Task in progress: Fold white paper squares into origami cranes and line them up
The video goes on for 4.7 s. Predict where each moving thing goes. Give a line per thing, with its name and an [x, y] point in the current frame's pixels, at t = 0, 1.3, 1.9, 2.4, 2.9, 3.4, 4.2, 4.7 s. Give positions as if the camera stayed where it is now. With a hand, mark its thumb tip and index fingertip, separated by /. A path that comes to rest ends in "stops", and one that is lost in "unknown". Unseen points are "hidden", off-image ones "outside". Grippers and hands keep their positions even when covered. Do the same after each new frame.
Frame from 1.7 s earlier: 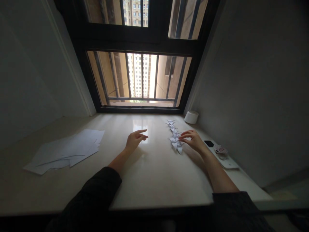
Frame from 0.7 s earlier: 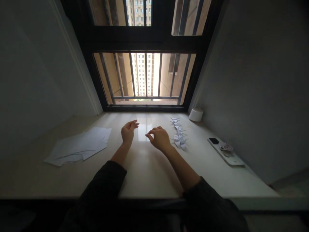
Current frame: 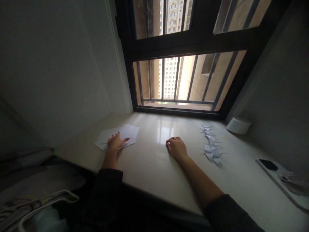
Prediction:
white paper square: [117, 138] [175, 127] [173, 130] [175, 129] [170, 129] [173, 126] [174, 127] [171, 130]
left hand: [128, 138]/[119, 132] [174, 134]/[168, 125] [166, 128]/[165, 130] [168, 129]/[166, 131] [163, 125]/[161, 130] [164, 125]/[164, 127] [167, 129]/[162, 125] [169, 128]/[166, 125]
right hand: [167, 143]/[166, 143] [179, 129]/[176, 132] [182, 130]/[179, 133] [184, 129]/[182, 131] [179, 131]/[179, 134] [185, 129]/[182, 130] [183, 129]/[185, 134] [178, 130]/[179, 128]

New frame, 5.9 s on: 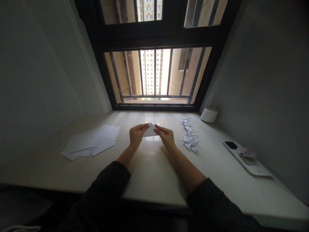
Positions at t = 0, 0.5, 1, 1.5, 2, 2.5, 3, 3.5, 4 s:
white paper square: [151, 130] [151, 130] [151, 131] [152, 129] [156, 130] [155, 130] [151, 129] [150, 129] [156, 125]
left hand: [149, 127]/[148, 123] [149, 126]/[149, 124] [150, 128]/[149, 125] [149, 126]/[144, 120] [152, 128]/[149, 123] [151, 127]/[151, 128] [147, 126]/[148, 128] [146, 126]/[147, 129] [153, 129]/[153, 129]
right hand: [155, 130]/[156, 125] [155, 129]/[156, 125] [155, 130]/[155, 126] [154, 130]/[158, 126] [154, 130]/[153, 131] [153, 130]/[153, 132] [153, 130]/[155, 137] [151, 132]/[153, 136] [156, 129]/[157, 133]

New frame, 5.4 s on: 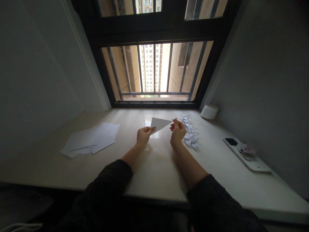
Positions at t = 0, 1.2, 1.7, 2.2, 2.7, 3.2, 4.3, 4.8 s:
white paper square: [158, 124] [155, 123] [152, 124] [152, 124] [151, 124] [152, 125] [151, 128] [152, 129]
left hand: [155, 128]/[155, 130] [153, 128]/[153, 129] [145, 122]/[145, 122] [139, 120]/[139, 125] [133, 118]/[134, 120] [149, 125]/[148, 121] stops
right hand: [178, 119]/[174, 121] [155, 129]/[154, 132] [152, 132]/[152, 135] [154, 129]/[154, 132] [154, 130]/[154, 134] [156, 126]/[156, 131] [153, 129]/[155, 121] [158, 123]/[154, 124]

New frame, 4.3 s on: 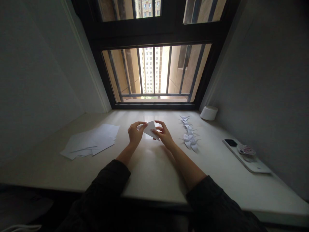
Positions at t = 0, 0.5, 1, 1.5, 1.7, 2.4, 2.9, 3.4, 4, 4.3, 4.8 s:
white paper square: [151, 129] [152, 130] [152, 132] [153, 134] [153, 134] [146, 123] [150, 123] [152, 122] [153, 122] [149, 126] [152, 128]
left hand: [146, 125]/[146, 124] [148, 125]/[148, 124] [148, 125]/[148, 124] [152, 131]/[151, 127] [151, 131]/[150, 130] [137, 121]/[136, 121] [140, 123]/[139, 124] [143, 123]/[143, 125] [143, 123]/[142, 121] [145, 123]/[144, 121] [150, 127]/[149, 123]
right hand: [153, 130]/[155, 122] [158, 124]/[154, 126] [155, 130]/[156, 122] [155, 131]/[153, 128] [157, 131]/[154, 127] [157, 127]/[157, 125] [162, 124]/[161, 127] [163, 123]/[163, 126] [164, 123]/[166, 128] [158, 126]/[161, 130] [155, 128]/[156, 123]

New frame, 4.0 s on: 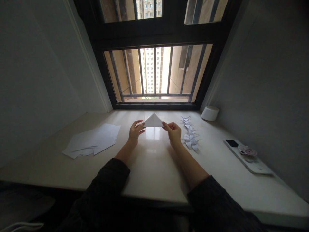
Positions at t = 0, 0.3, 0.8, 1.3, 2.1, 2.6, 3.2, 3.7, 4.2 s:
white paper square: [154, 122] [150, 126] [153, 128] [153, 129] [152, 132] [151, 129] [157, 128] [155, 128] [151, 127]
left hand: [144, 123]/[143, 121] [146, 123]/[145, 121] [151, 127]/[150, 123] [152, 128]/[151, 123] [151, 129]/[151, 126] [150, 127]/[149, 124] [152, 127]/[151, 126] [152, 126]/[152, 128] [149, 123]/[149, 125]
right hand: [164, 123]/[167, 128] [159, 126]/[162, 130] [156, 127]/[156, 123] [156, 128]/[157, 123] [156, 129]/[156, 125] [156, 128]/[161, 121] [155, 128]/[155, 128] [153, 129]/[153, 131] [154, 129]/[153, 132]

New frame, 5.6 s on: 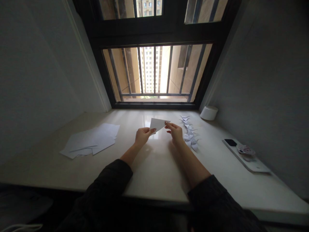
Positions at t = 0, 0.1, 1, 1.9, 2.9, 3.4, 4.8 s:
left hand: [156, 130]/[155, 132] [157, 130]/[156, 132] [151, 129]/[148, 131] [149, 125]/[148, 127] [141, 123]/[143, 127] [138, 122]/[140, 120] [146, 123]/[145, 123]
right hand: [167, 122]/[166, 125] [166, 122]/[166, 125] [157, 131]/[159, 134] [154, 131]/[154, 134] [158, 127]/[158, 131] [158, 127]/[157, 131] [160, 125]/[159, 128]

